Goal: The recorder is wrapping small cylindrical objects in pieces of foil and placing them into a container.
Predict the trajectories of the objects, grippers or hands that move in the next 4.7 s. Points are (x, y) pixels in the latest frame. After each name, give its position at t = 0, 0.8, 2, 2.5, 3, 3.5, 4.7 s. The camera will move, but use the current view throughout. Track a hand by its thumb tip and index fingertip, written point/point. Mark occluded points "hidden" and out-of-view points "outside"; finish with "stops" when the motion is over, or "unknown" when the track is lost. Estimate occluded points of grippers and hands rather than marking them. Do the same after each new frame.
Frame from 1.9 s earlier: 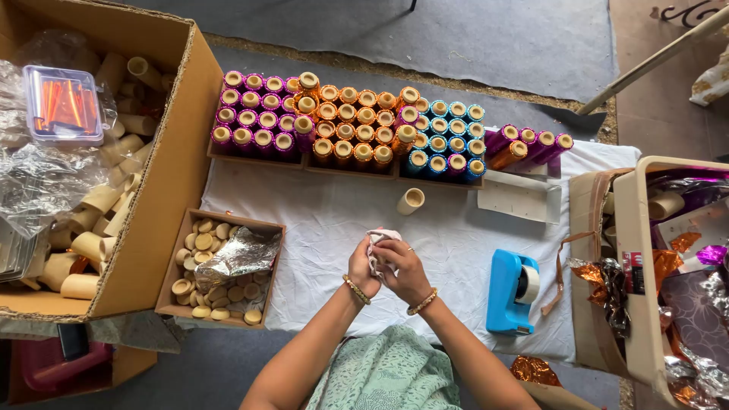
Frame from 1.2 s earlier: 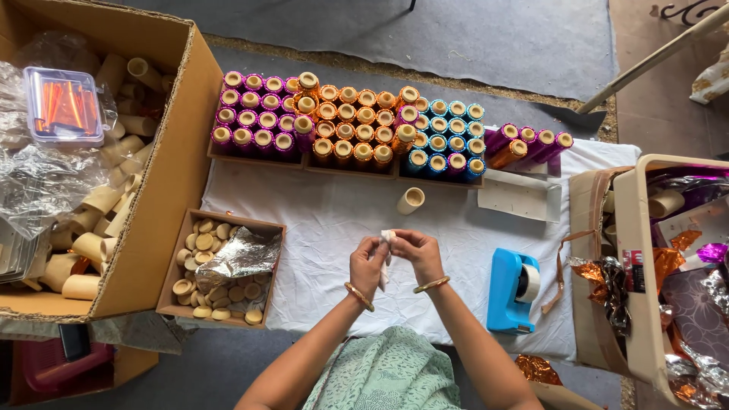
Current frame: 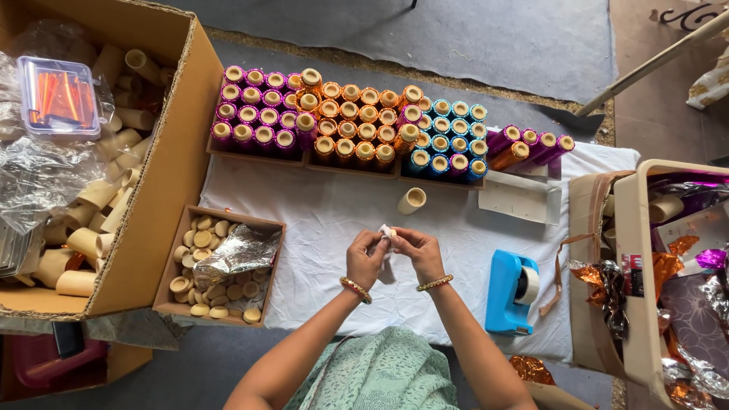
white wiping cloth: (386, 241) (371, 271) (381, 275) (375, 283) (377, 247) (387, 257) (385, 255)
left hand: (387, 240)/(386, 238) (378, 243)/(383, 250) (390, 250)/(388, 249) (387, 257)/(389, 258) (370, 230)/(372, 223) (377, 243)/(383, 230) (380, 233)/(394, 237)
right hand: (397, 238)/(392, 229) (384, 255)/(385, 238) (397, 245)/(392, 236) (392, 260)/(391, 245) (379, 256)/(379, 249) (382, 252)/(385, 245) (384, 259)/(388, 251)

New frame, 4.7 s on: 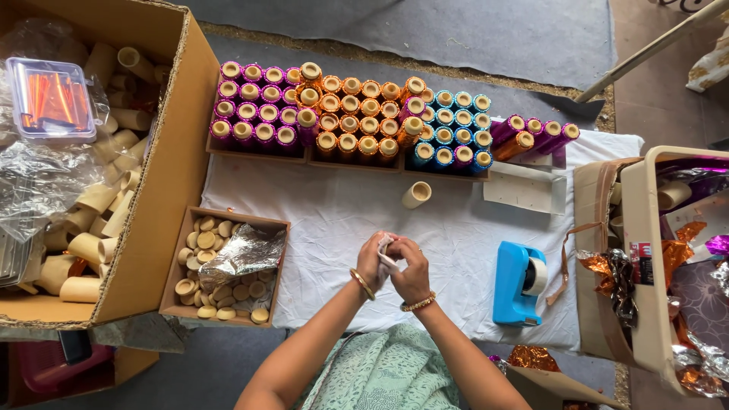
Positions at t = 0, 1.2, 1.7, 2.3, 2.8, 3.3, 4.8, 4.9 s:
white wiping cloth: (386, 255) (372, 259) (386, 262) (386, 273) (394, 247) (378, 248) (357, 236) (357, 236)
left hand: (380, 232)/(394, 236) (380, 232)/(402, 228) (387, 240)/(399, 239) (386, 238)/(398, 238) (385, 236)/(390, 222) (378, 228)/(401, 226) (386, 244)/(393, 241) (390, 249)/(392, 242)
right hand: (385, 259)/(388, 251) (376, 267)/(379, 258) (382, 270)/(379, 254) (377, 273)/(377, 257) (390, 248)/(393, 233) (380, 260)/(385, 248) (392, 255)/(395, 242) (389, 258)/(392, 238)

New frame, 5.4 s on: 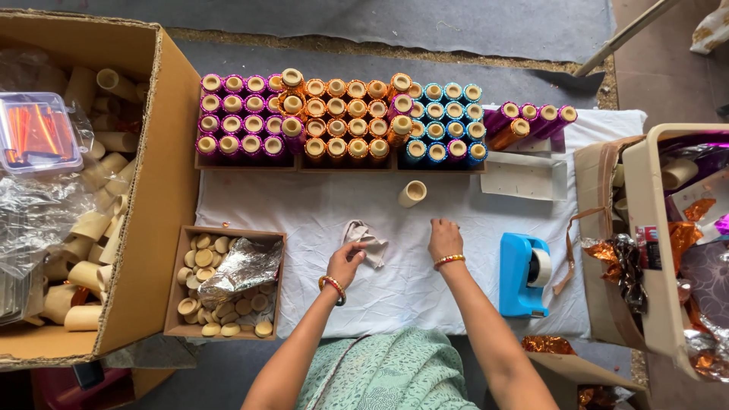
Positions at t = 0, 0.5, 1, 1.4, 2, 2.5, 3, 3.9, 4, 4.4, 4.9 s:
small round wooden cap: (405, 242) (424, 239) (462, 243) stops
silver and orange foil sheet: hidden hidden hidden outside outside outside outside outside outside outside (518, 220)
red foil sheet: hidden hidden outside outside outside outside outside (701, 290) (697, 281) (679, 282) (714, 279)
left hand: (364, 254)/(366, 246) (351, 255)/(354, 250) (330, 232)/(338, 240) (335, 233)/(334, 230) (362, 245)/(364, 243) (399, 241)/(401, 240) (533, 273)/(530, 269) (713, 318)/outside (723, 318)/outside (704, 306)/outside (477, 206)/(470, 199)
right hand: (438, 232)/(433, 222) (421, 237)/(424, 220) (540, 233)/(549, 223) outside outside outside (713, 317)/(718, 319) outside outside outside (528, 265)/(550, 248)

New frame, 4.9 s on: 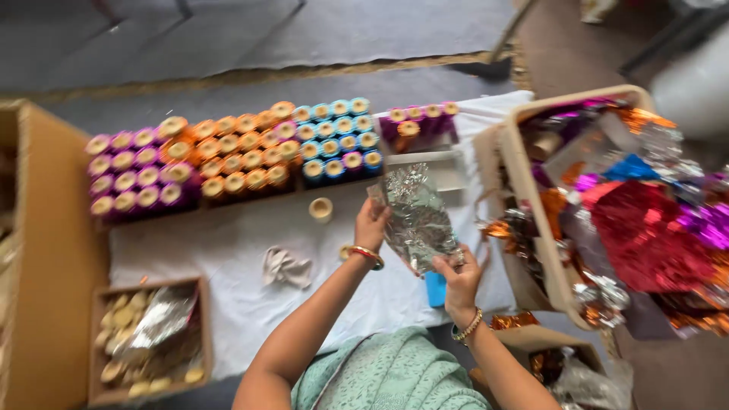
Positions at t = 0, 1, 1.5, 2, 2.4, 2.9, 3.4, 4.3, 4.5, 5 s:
beige cylindrical tube: (321, 210) (321, 210) (321, 210) (307, 227) (324, 263) (324, 264) (324, 263) (329, 265) stops
silver and orange foil sheet: (417, 219) (309, 275) (325, 265) (327, 263) (333, 247) stops
left hand: (391, 209)/(385, 203) (313, 306)/(310, 270) (324, 293)/(325, 263) (322, 293)/(322, 270) (307, 304)/(318, 290) (310, 303)/(318, 299) (314, 307)/(328, 289) (316, 272)/(314, 270) (315, 270)/(308, 260) (319, 280)/(310, 274)
right hand: (437, 260)/(456, 239) (347, 263)/(336, 252) (339, 233)/(334, 210) (320, 242)/(314, 216) (338, 275)/(324, 254) (337, 275)/(324, 254) (336, 274)/(325, 252) (347, 273)/(344, 255) stops

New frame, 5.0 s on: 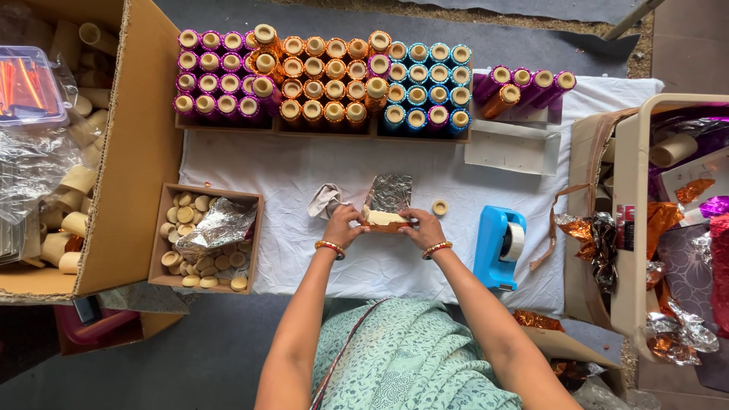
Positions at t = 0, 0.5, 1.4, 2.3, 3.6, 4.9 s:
left hand: (369, 231)/(362, 223) (363, 217)/(359, 211) (376, 228)/(370, 213) (386, 237)/(395, 224) (379, 230)/(390, 217) (382, 225)/(390, 213)
right hand: (399, 229)/(400, 212) (398, 230)/(399, 213) (401, 235)/(397, 214) (404, 230)/(399, 214) outside outside

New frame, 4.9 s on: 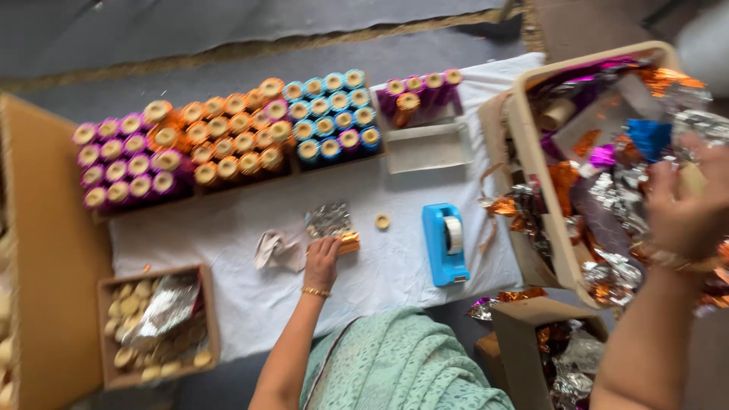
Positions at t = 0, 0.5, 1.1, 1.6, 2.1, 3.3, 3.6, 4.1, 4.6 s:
left hand: (335, 254)/(339, 241) (333, 254)/(338, 238) (335, 250)/(336, 228) (334, 251)/(333, 232) (341, 254)/(333, 236) (332, 233)/(326, 227) (328, 229)/(328, 221) (332, 229)/(335, 228) (335, 229)/(335, 229)
right hand: (659, 165)/(684, 138) (358, 239)/(336, 224) (358, 248)/(340, 230) (355, 242)/(343, 228) (352, 226)/(340, 218) (344, 246)/(339, 238) (344, 245)/(339, 238) (344, 246)/(337, 237) (346, 245)/(334, 232)

